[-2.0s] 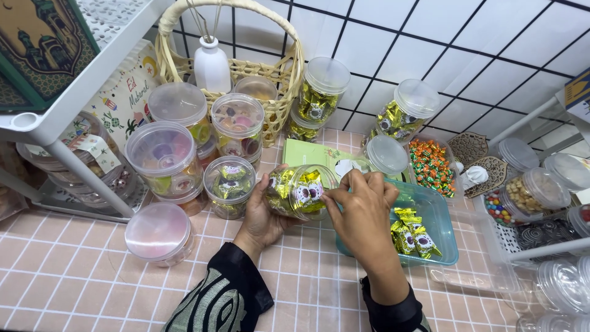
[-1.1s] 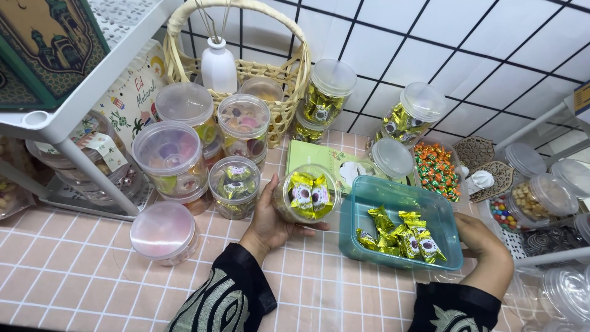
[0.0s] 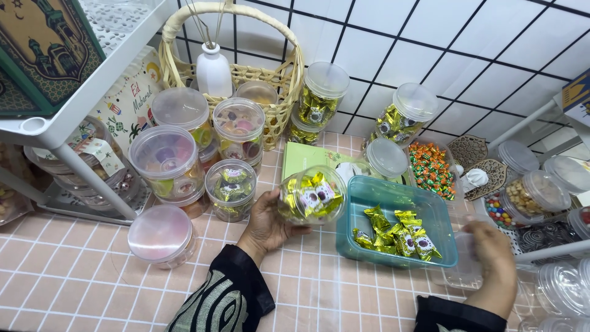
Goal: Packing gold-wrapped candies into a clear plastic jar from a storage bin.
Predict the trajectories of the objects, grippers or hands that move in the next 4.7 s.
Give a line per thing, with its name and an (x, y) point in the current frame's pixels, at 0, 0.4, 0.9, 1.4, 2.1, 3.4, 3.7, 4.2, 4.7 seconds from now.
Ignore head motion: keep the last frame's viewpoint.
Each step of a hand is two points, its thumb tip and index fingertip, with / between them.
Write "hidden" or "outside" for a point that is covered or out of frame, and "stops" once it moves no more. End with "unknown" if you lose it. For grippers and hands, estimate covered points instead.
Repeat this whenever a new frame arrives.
clear plastic jar: (312, 196) (316, 206) (315, 210) (316, 211) (316, 208) (316, 209) (318, 216) stops
clear round jar lid: (464, 261) (428, 255) (366, 257) (371, 260) (364, 243) (366, 260) (368, 263) (369, 262) (351, 230)
left hand: (278, 191)/(299, 184) (282, 213)/(293, 179) (287, 217)/(296, 180) (287, 217)/(297, 181) (283, 204)/(302, 182) (286, 204)/(303, 185) (293, 209)/(308, 188) (290, 208)/(305, 187) (296, 211)/(311, 189)
right hand: (471, 224)/(464, 230) (413, 209)/(412, 200) (333, 235)/(342, 220) (347, 219)/(339, 197) (350, 208)/(354, 207) (328, 225)/(334, 217) (328, 229)/(337, 227) (327, 223)/(344, 221) (364, 175)/(349, 189)

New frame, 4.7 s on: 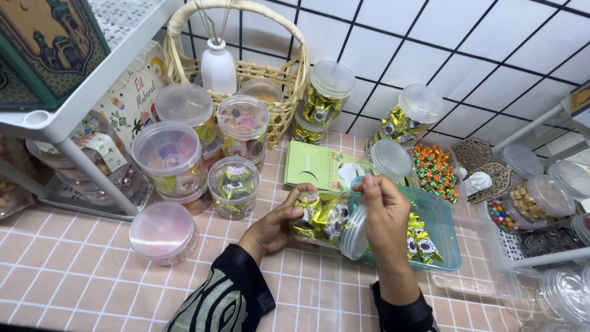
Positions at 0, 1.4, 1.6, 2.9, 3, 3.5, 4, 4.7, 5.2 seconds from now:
clear plastic jar: (324, 219) (321, 208) (317, 203) (346, 130) (346, 130) (352, 129) stops
clear round jar lid: (356, 231) (349, 212) (348, 206) (354, 121) stops
clear plastic jar: (380, 171) (380, 171) (380, 171) hidden hidden (379, 167) (369, 162) (300, 217) (319, 213)
frosted round jar lid: (391, 159) (391, 159) (391, 159) (391, 159) (391, 159) (393, 158) (386, 143) (337, 226) (357, 216)
left hand: (300, 210)/(314, 188) (298, 212)/(303, 181) (292, 203)/(300, 175) (300, 188)/(314, 190) (300, 188)/(314, 190) (301, 189)/(315, 190) (297, 198)/(315, 188) (279, 185)/(321, 189) (300, 207)/(317, 189)
right hand: (369, 175)/(354, 189) (331, 238)/(336, 184) (330, 230)/(333, 172) (352, 144)/(352, 128) (351, 144)/(350, 128) (374, 144)/(412, 144) (355, 162)/(392, 141) (313, 258)/(312, 206) (346, 248)/(334, 203)

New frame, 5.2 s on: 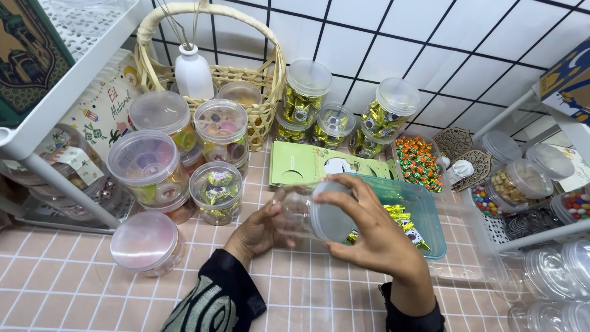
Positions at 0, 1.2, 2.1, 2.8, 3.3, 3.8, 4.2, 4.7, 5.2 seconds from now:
clear plastic jar: (304, 212) (298, 196) (297, 199) (294, 209) (300, 207) (305, 212) (298, 206) (302, 210) (304, 211)
frosted round jar lid: (333, 212) (447, 223) (444, 234) stops
gold-wrapped candy: hidden hidden (357, 222) (359, 214) (359, 203) (297, 209) (286, 207) (291, 214) (292, 214)
gold-wrapped candy: hidden hidden hidden hidden hidden hidden hidden (361, 225) (367, 200)
left hand: (282, 208)/(301, 189) (265, 193)/(292, 180) (263, 200)/(285, 169) (263, 189)/(290, 177) (269, 198)/(288, 170) (274, 214)/(288, 172) (268, 207)/(279, 166) (270, 197)/(288, 173) (268, 196)/(290, 174)
right hand: (330, 245)/(315, 202) (439, 202)/(451, 198) (355, 237)/(351, 217) (358, 220)/(358, 204) (357, 217)/(370, 192) (321, 217)/(321, 215) (349, 217)/(330, 217) (358, 236)/(353, 215) (363, 213)/(371, 180)

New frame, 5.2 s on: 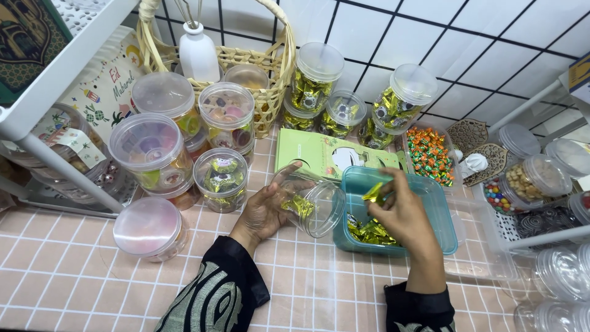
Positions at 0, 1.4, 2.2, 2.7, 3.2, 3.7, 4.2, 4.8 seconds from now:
clear plastic jar: (311, 202) (311, 199) (310, 199) (308, 191) (312, 195) (309, 195) (304, 192) (301, 188)
gold-wrapped candy: (298, 205) (303, 204) (296, 204) (293, 199) (294, 201) (290, 199) (288, 197) (281, 196)
gold-wrapped candy: (376, 193) (348, 194) (309, 191) (303, 192) (305, 196) (301, 194) (299, 195) (296, 195)
gold-wrapped candy: hidden hidden hidden (377, 215) (381, 223) (384, 221) (383, 222) (355, 194)
left hand: (275, 185)/(297, 163) (281, 211)/(294, 163) (280, 194)/(296, 157) (270, 176)/(291, 162) (279, 190)/(294, 162) (275, 180)/(295, 160) (273, 183)/(293, 156) (261, 177)/(288, 157)
right hand: (372, 206)/(381, 171) (353, 200)/(367, 189) (378, 199)/(377, 190) (378, 234)/(371, 225) (382, 223)/(377, 222) (382, 229)/(379, 223) (381, 227)/(383, 224) (367, 185)/(369, 177)

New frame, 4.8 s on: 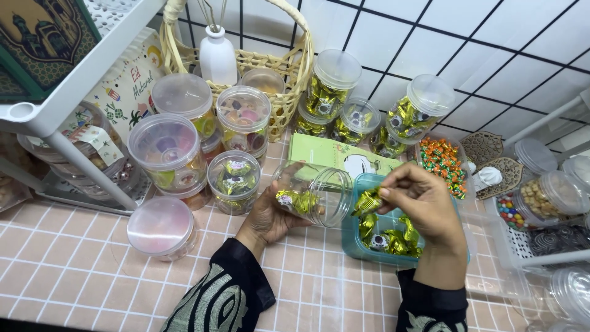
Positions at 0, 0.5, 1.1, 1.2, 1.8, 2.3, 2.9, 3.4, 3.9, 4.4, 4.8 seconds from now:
gold-wrapped candy: (369, 202) (332, 194) (314, 185) (314, 185) hidden hidden hidden hidden hidden hidden hidden
gold-wrapped candy: hidden hidden hidden hidden (380, 205) (330, 186) (316, 178) (316, 176) (314, 176) hidden hidden
gold-wrapped candy: hidden hidden hidden hidden hidden hidden (382, 217) (374, 199) (361, 196) (365, 226) (360, 241)
left hand: (275, 181)/(301, 161) (276, 182)/(303, 166) (283, 184)/(303, 163) (283, 185)/(302, 163) (293, 199)/(296, 154) (295, 206)/(298, 156) (296, 206)/(298, 155) (287, 199)/(296, 153) (287, 199)/(295, 153) (288, 205)/(302, 157) (287, 204)/(307, 158)
right hand: (381, 193)/(384, 186) (356, 198)/(348, 195) (378, 214)/(371, 198) (366, 218)/(359, 200) (385, 192)/(388, 191) (339, 197)/(347, 186) (394, 212)/(391, 193) (373, 208)/(370, 195) (374, 208)/(370, 188) (371, 214)/(342, 193) (363, 223)/(334, 215)

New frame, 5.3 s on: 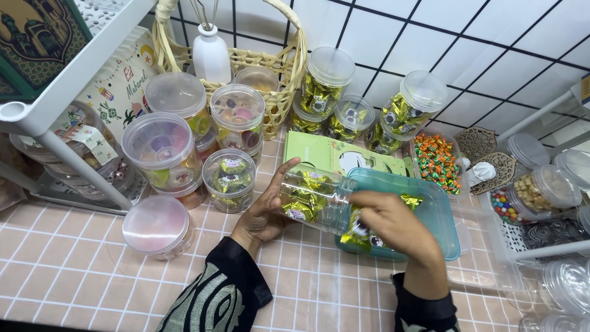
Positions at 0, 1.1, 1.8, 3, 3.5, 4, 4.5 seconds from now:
clear plastic jar: (315, 197) (317, 197) (311, 194) (313, 195) (317, 197) (306, 194) (306, 205)
gold-wrapped candy: (358, 230) (305, 209) (301, 198) hidden hidden hidden hidden
gold-wrapped candy: (410, 201) (410, 201) (397, 208) (306, 184) (305, 183) (304, 185) (306, 194)
left hand: (279, 203)/(298, 156) (287, 217)/(295, 159) (279, 194)/(290, 154) (288, 201)/(296, 160) (292, 203)/(296, 160) (266, 164)/(306, 169) (272, 169)/(313, 169)
right hand: (366, 215)/(339, 204) (329, 213)/(317, 199) (395, 215)/(392, 204) (326, 201)/(318, 191) (342, 211)/(332, 213) (395, 229)/(400, 211) (386, 226)/(380, 216)

